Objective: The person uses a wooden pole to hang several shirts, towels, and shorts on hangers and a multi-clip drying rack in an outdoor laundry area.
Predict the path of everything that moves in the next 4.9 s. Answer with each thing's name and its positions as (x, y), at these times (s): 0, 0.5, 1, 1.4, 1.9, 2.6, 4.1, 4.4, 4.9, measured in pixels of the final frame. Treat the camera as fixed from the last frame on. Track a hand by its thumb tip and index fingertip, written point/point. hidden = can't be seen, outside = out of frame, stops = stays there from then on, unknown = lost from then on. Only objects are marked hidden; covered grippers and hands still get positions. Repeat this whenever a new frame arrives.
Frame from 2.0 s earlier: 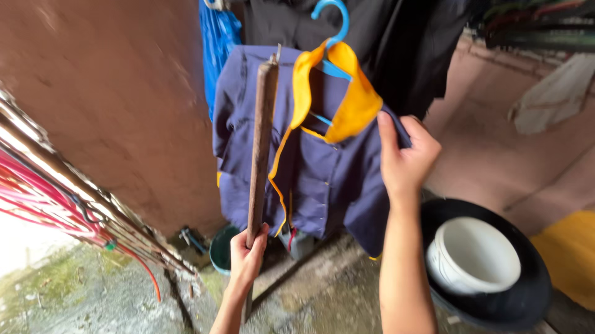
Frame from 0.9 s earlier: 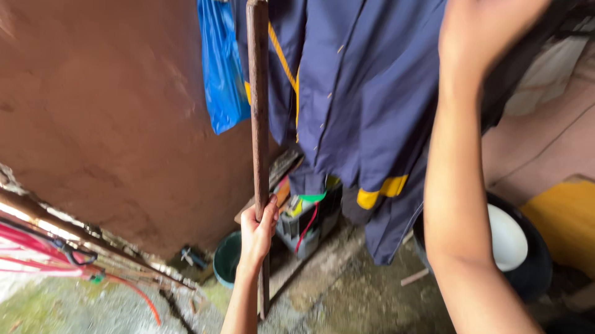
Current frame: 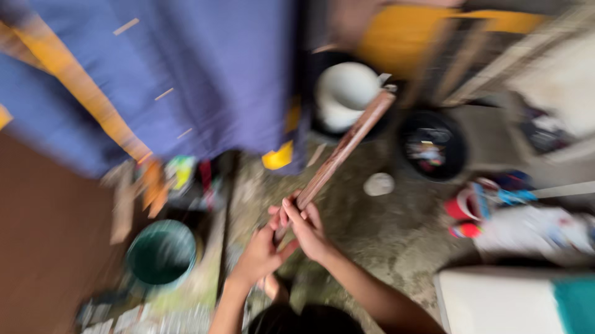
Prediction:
wooden pole with hook: (330, 167) outside outside outside outside hidden hidden hidden outside
right hand: (281, 198)/(285, 205) (528, 304)/(523, 333) outside outside outside unknown

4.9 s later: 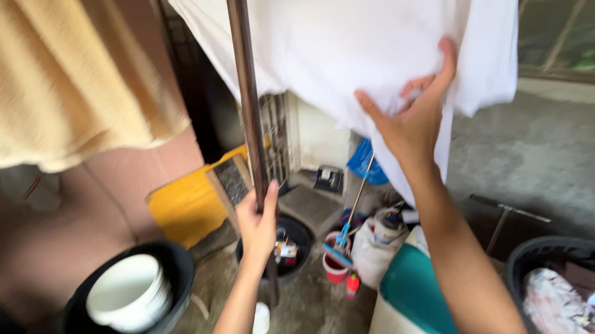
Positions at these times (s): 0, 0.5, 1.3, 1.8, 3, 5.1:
wooden pole with hook: (253, 130) (212, 205) outside outside hidden hidden
white T-shirt on gray hanger: (358, 60) (272, 178) (181, 291) outside outside hidden
left hand: (274, 185)/(275, 204) (226, 293)/(218, 308) outside outside unknown
right hand: (364, 96)/(442, 46) (290, 215)/(291, 205) outside (193, 314)/(184, 324) outside unknown

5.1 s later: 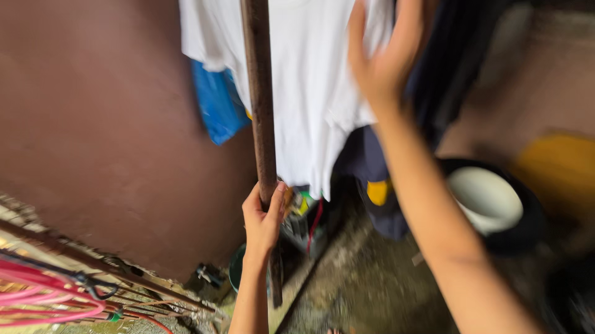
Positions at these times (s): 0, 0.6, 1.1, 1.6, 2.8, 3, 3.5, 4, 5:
wooden pole with hook: (264, 139) outside outside outside outside hidden hidden hidden hidden
left hand: (284, 188)/(283, 193) outside outside outside outside outside unknown
right hand: (357, 13)/outside outside outside outside outside outside unknown

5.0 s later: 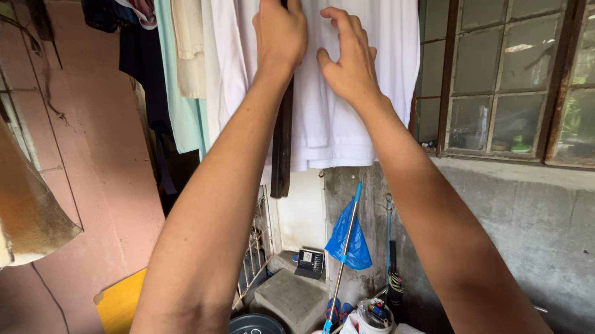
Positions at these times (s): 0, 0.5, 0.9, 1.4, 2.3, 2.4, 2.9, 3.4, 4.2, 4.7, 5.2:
wooden pole with hook: (284, 102) (282, 98) (276, 106) (278, 106) (200, 272) (186, 319) outside hidden hidden hidden hidden
white printed T-shirt on green hanger: (330, 93) (321, 83) (309, 77) (325, 83) (259, 234) (235, 272) outside outside hidden hidden hidden
left hand: outside/(294, 11) outside (281, 6)/outside (283, 3)/outside outside outside outside unknown
right hand: (322, 56)/(324, 14) (323, 59)/(329, 20) (326, 59)/(334, 24) (325, 67)/(331, 35) (269, 315)/(279, 289) outside outside outside unknown

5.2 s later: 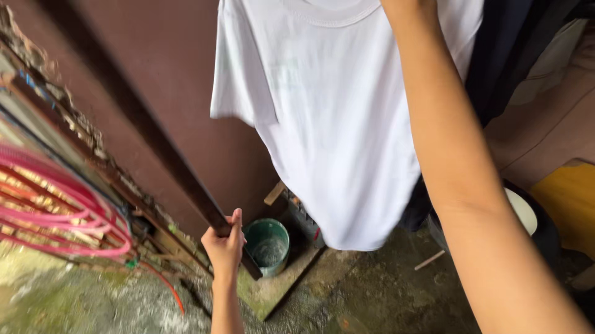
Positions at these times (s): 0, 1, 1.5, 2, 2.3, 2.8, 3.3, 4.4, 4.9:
wooden pole with hook: (163, 153) (288, 77) (288, 76) (293, 102) (317, 148) (446, 330) outside hidden hidden
left hand: (238, 216)/(239, 227) (283, 146)/(293, 160) (292, 114)/(301, 124) (304, 94)/(307, 103) (337, 153)/(324, 171) outside outside outside unknown

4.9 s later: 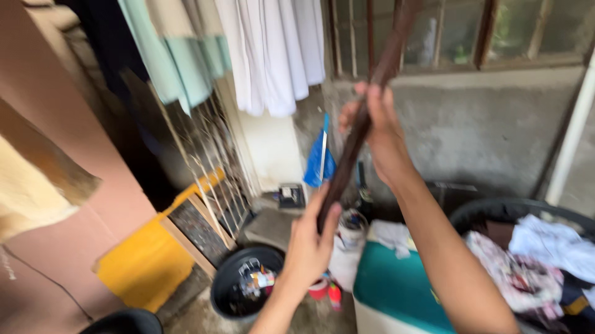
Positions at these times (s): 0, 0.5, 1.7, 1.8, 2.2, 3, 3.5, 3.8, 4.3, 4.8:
wooden pole with hook: (358, 135) (242, 36) (219, 7) (217, 11) (199, 63) (199, 255) outside outside outside hidden
white shirt on black hanger: (293, 56) (293, 56) outside outside (241, 29) (243, 216) outside outside outside hidden
left hand: (339, 210)/(334, 189) outside outside outside (203, 13)/(194, 13) (239, 285)/(242, 305) outside outside outside outside
right hand: (381, 91)/(363, 93) outside outside outside (261, 3)/outside (293, 226)/(314, 203) outside outside outside unknown

